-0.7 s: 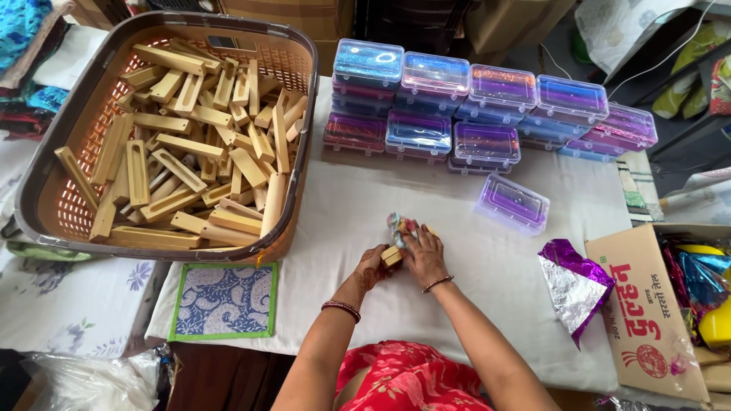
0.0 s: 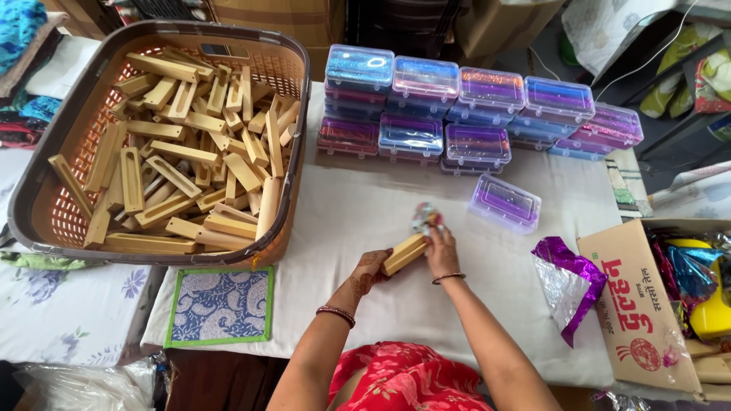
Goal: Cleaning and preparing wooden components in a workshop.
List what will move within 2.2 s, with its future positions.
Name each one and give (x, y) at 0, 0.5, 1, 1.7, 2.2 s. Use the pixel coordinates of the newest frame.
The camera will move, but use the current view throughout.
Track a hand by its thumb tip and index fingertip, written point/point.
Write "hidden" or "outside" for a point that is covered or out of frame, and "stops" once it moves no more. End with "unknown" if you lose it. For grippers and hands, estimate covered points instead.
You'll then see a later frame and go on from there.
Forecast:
long wooden block: (404, 252) (399, 244) (398, 244) (411, 245) (416, 243)
multicolored cleaning rag: (427, 219) (416, 223) (419, 234) (447, 225) (439, 223)
left hand: (387, 249)/(393, 249) (383, 257)/(377, 237) (384, 256)/(376, 239) (391, 261)/(384, 240) (401, 256)/(398, 234)
right hand: (428, 240)/(430, 224) (423, 241)/(424, 230) (427, 256)/(419, 248) (442, 241)/(442, 227) (440, 246)/(435, 231)

